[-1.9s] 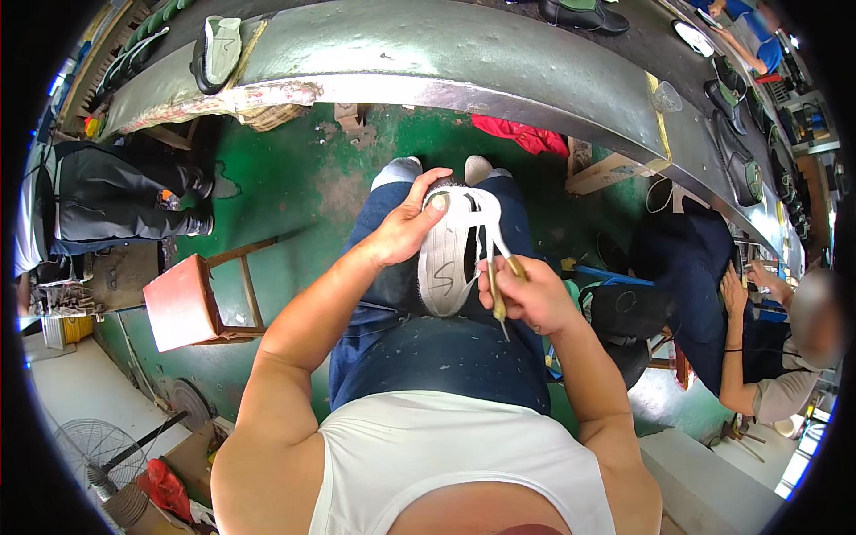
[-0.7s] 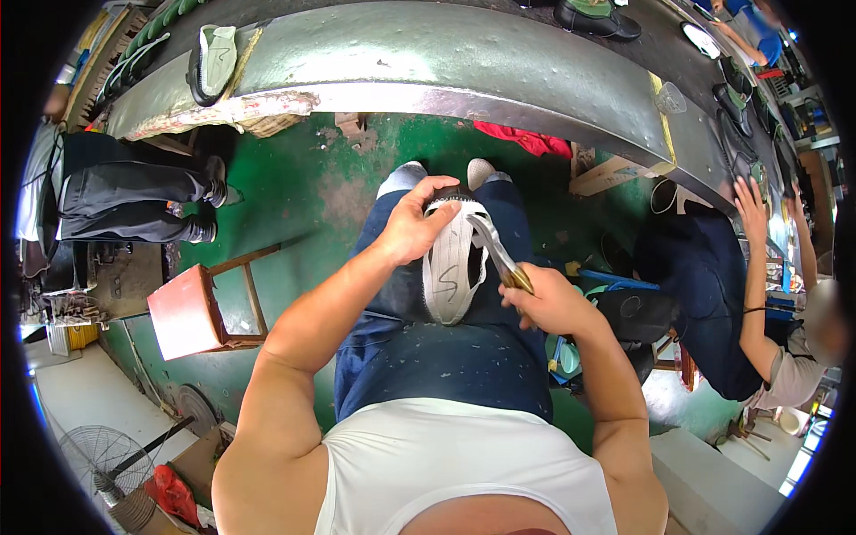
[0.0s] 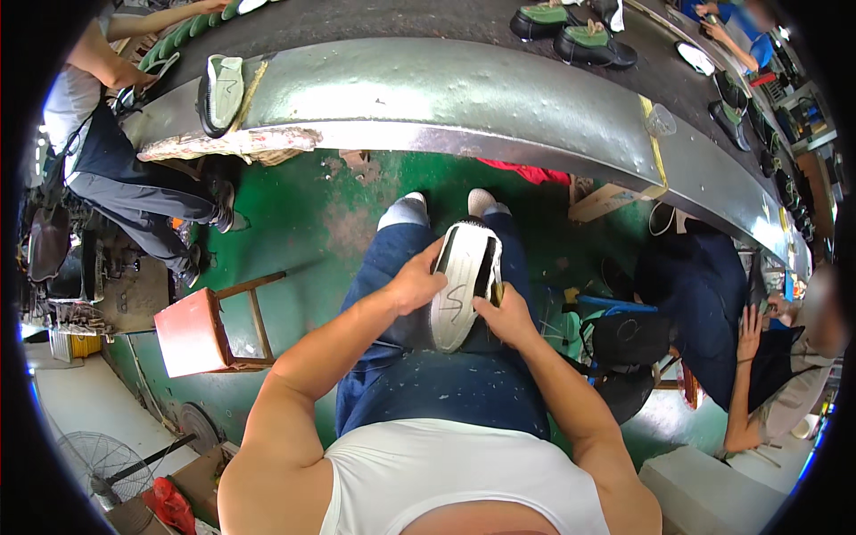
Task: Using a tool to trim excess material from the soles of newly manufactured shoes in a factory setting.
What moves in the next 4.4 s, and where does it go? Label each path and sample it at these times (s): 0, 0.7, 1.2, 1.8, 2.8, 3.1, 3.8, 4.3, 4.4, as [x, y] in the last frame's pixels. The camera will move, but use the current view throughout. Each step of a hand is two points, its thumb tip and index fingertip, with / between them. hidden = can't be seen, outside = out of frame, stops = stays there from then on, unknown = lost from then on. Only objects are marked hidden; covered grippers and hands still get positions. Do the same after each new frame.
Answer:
metal lasting pliers: [496, 278] [501, 306] [479, 308] [505, 275] [489, 282] [532, 281] [505, 290] [503, 275] [498, 280]
black shoe with white insole: [463, 284] [479, 278] [475, 277] [483, 276] [474, 276] [471, 241] [474, 282] stops
left hand: [441, 276]/[454, 240] [452, 318]/[449, 268] [434, 257]/[452, 262] [466, 276]/[469, 245] [460, 313]/[444, 257] [447, 265]/[452, 199] [462, 266]/[456, 271] [466, 247]/[482, 256] [467, 246]/[479, 250]
right hand: [475, 299]/[489, 292] [519, 325]/[515, 295] [487, 332]/[495, 321] [514, 297]/[519, 285] [498, 298]/[505, 297] [521, 304]/[519, 299] [513, 317]/[509, 313] [512, 294]/[523, 296] [501, 300]/[510, 302]

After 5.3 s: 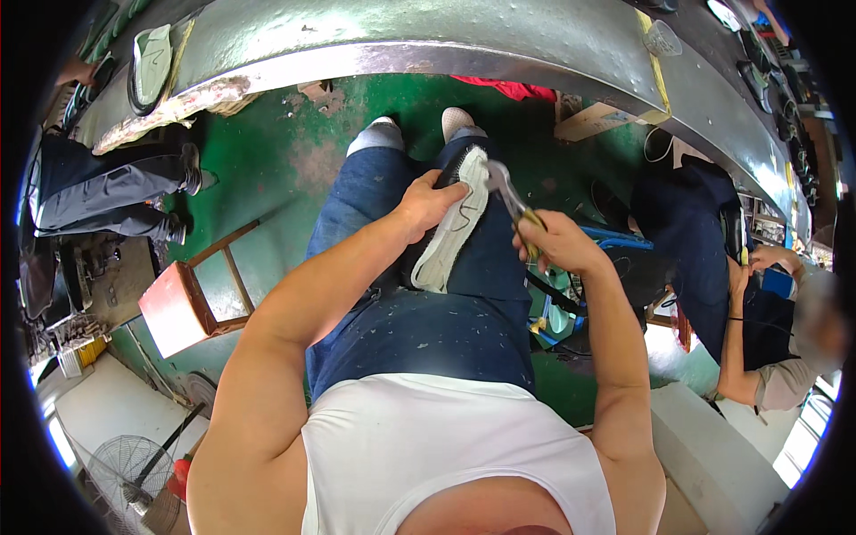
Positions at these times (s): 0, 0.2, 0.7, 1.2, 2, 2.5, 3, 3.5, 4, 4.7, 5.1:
metal lasting pliers: [515, 207] [488, 189] [479, 242] [481, 254] [474, 282] [500, 308] [483, 247] [476, 184] [540, 91] outside outside
black shoe with white insole: [449, 222] [450, 222] [449, 219] [449, 221] [446, 219] [440, 226] [448, 220] [442, 217] [400, 201] outside outside
left hand: [468, 186]/[456, 179] [468, 191]/[452, 179] [469, 191]/[460, 181] [465, 203]/[446, 185] [453, 220]/[428, 178] [447, 223]/[421, 180] [439, 262]/[413, 201] [439, 260]/[416, 203] [425, 147]/[427, 152] outside outside
right hand: [517, 232]/[512, 239] [498, 209]/[508, 222] [494, 267]/[500, 244] [494, 278]/[500, 265] [489, 303]/[498, 274] [511, 321]/[518, 317] [493, 278]/[496, 276] [484, 199]/[495, 214] [550, 122]/[551, 110] outside outside

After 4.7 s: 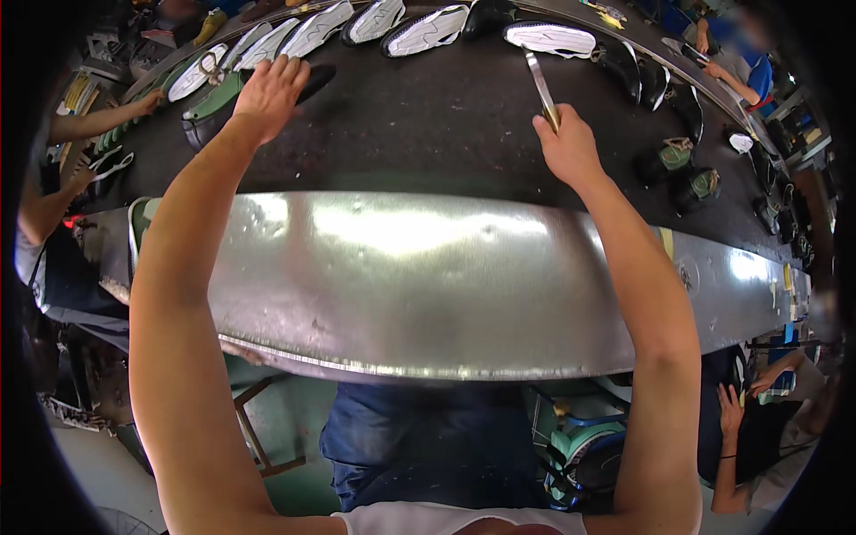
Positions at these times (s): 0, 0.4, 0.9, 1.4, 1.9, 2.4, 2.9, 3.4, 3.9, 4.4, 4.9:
metal lasting pliers: [544, 94] [504, 24] [520, 43] [599, 227] [508, 466] [464, 501] [471, 495] [472, 471] [501, 476] [489, 437] [481, 482]
black shoe with white insole: [247, 102] [248, 130] [248, 130] [248, 130] [248, 130] hidden hidden hidden hidden hidden hidden
black shoe with white insole: [488, 19] [488, 19] [488, 33] [459, 207] [425, 498] [430, 509] [436, 509] [436, 506] [447, 495] [451, 463] [458, 461]
black shoe with white insole: [427, 32] [427, 32] [403, 42] [243, 250] [237, 427] stops
left hand: [300, 108]/[296, 72] [382, 57]/[360, 45] [392, 39]/[381, 57] [228, 291]/[212, 267] [428, 455]/[419, 413] [426, 473]/[426, 432] [431, 467]/[440, 434] [436, 463]/[448, 435] [449, 450]/[458, 422] [435, 457]/[443, 411] [438, 486]/[429, 436]
right hand: [533, 118]/[546, 116] [478, 30]/[499, 47] [497, 43]/[509, 51] [573, 279]/[551, 247] [490, 497]/[496, 478] [462, 519]/[451, 507] [470, 514]/[458, 503] [474, 489]/[479, 473] [487, 503]/[493, 490] [476, 461]/[495, 440] [496, 494]/[496, 475]

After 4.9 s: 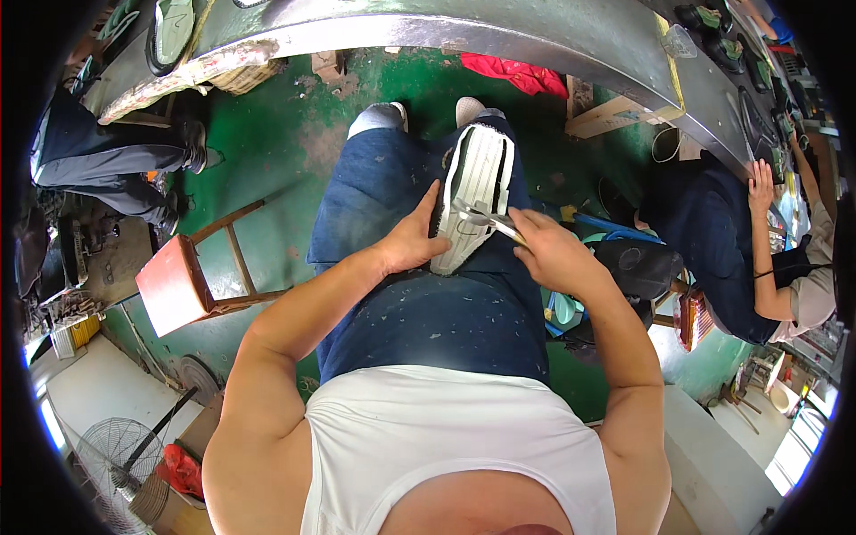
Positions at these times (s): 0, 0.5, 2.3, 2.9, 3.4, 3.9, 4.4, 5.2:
metal lasting pliers: [499, 225] [481, 228] [531, 208] [509, 202] [486, 199] [493, 179] [490, 195] [501, 175]
black shoe with white insole: [472, 197] [472, 188] [460, 185] [479, 192] [459, 189] stops
left hand: [445, 245]/[436, 184] [428, 179]/[433, 173] [496, 129]/[471, 116] [459, 202]/[455, 200] [445, 156]/[463, 152] [458, 160]/[448, 137] [456, 170]/[465, 141] [464, 174]/[453, 151]
right hand: [517, 244]/[516, 216] [496, 250]/[500, 223] [520, 233]/[521, 222] [525, 225]/[526, 218] [486, 218]/[497, 219] [492, 208]/[493, 207] [485, 210]/[482, 223] [509, 196]/[518, 204]

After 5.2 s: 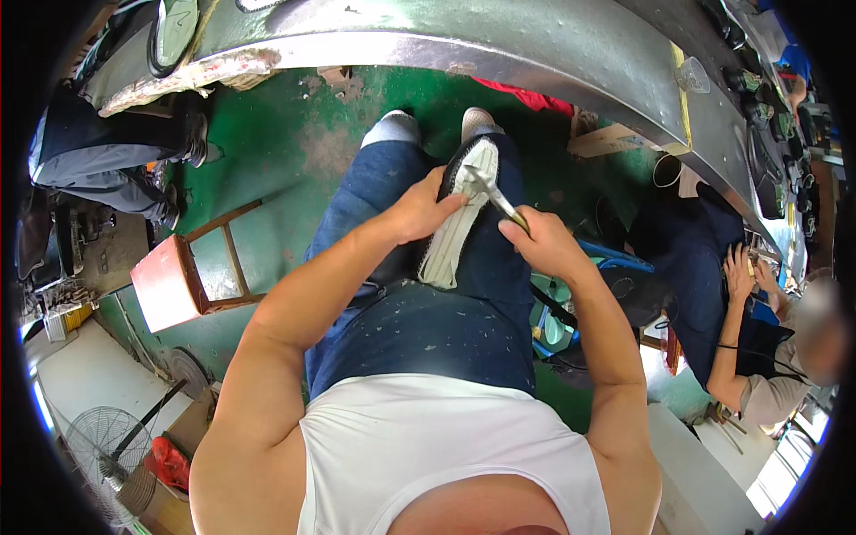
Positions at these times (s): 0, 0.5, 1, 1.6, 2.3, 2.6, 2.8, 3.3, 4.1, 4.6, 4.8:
metal lasting pliers: [499, 201] [479, 243] [477, 249] [473, 246] [471, 285] [481, 288] [506, 219] [500, 192] [496, 214] [496, 248] [490, 266]
left hand: [462, 196]/[452, 170] [471, 194]/[468, 186] [468, 194]/[464, 187] [459, 205]/[462, 181] [457, 215]/[444, 174] [449, 253]/[431, 192] [449, 255]/[428, 196] [448, 248]/[429, 189] [440, 162]/[467, 183] [438, 205]/[452, 204] [436, 262]/[418, 217]
right hand: [506, 224]/[514, 231] [503, 261]/[508, 243] [490, 273]/[505, 266] [477, 258]/[486, 245] [500, 299]/[499, 288] [503, 296]/[512, 289] [503, 247]/[509, 258] [499, 205]/[493, 218] [498, 237]/[499, 242] [494, 273]/[505, 275] [494, 292]/[509, 294]

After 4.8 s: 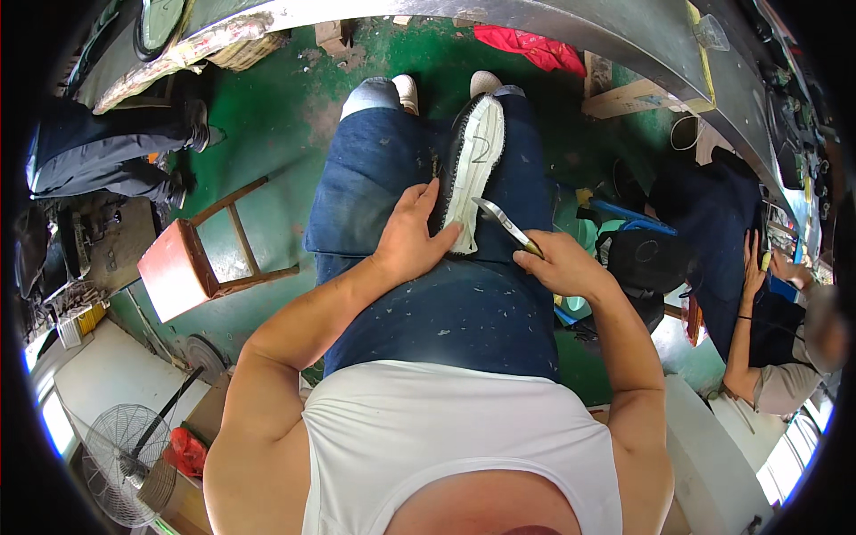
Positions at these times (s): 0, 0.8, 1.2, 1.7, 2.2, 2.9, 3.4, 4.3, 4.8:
metal lasting pliers: [511, 229] [488, 222] [490, 215] [480, 199] [524, 173] [532, 196] [529, 183] [531, 176] [537, 178]
black shoe with white insole: [471, 174] [470, 174] [471, 164] [456, 148] [466, 148] [458, 147] outside outside outside
black shoe with white insole: outside outside outside outside outside outside outside hidden [383, 140]
left hand: [453, 226]/[432, 179] [447, 231]/[433, 186] [433, 174]/[439, 158] [440, 164]/[448, 156] [463, 172]/[447, 155] [430, 178]/[430, 141] unknown
right hand: [517, 256]/[532, 258] [503, 248]/[512, 241] [496, 237]/[511, 232] [485, 216]/[499, 209] [526, 182]/[529, 208] [535, 198]/[523, 214] [535, 182]/[517, 202] [541, 176]/[519, 196] [526, 208]/[519, 195]

